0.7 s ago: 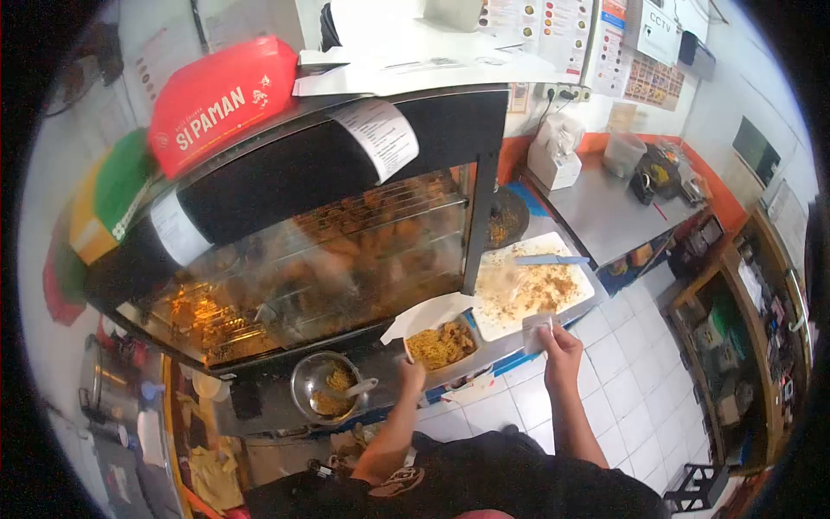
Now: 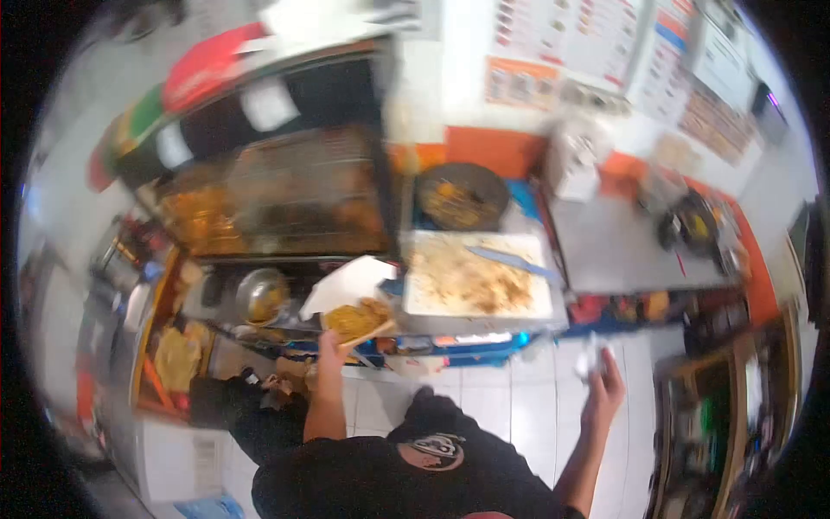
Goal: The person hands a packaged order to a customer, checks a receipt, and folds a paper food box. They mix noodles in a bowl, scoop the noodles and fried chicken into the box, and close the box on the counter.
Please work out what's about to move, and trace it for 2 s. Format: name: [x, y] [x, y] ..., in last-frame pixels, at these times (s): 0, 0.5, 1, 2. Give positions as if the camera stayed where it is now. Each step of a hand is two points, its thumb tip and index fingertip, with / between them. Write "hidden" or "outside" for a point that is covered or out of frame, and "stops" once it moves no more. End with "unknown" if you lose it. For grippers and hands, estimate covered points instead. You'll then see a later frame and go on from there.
white paper food box with noodles and chicken: [355, 311] [435, 304] [625, 243] [653, 233]
white paper receipt: [589, 358] [656, 261] [665, 270] [664, 250]
left hand: [333, 331]/[337, 329] [409, 325]/[412, 318] [610, 243]/[612, 237] [636, 225]/[635, 220]
right hand: [594, 370]/[605, 349] [655, 278]/[666, 252] [667, 274]/[671, 260] [665, 229]/[665, 221]

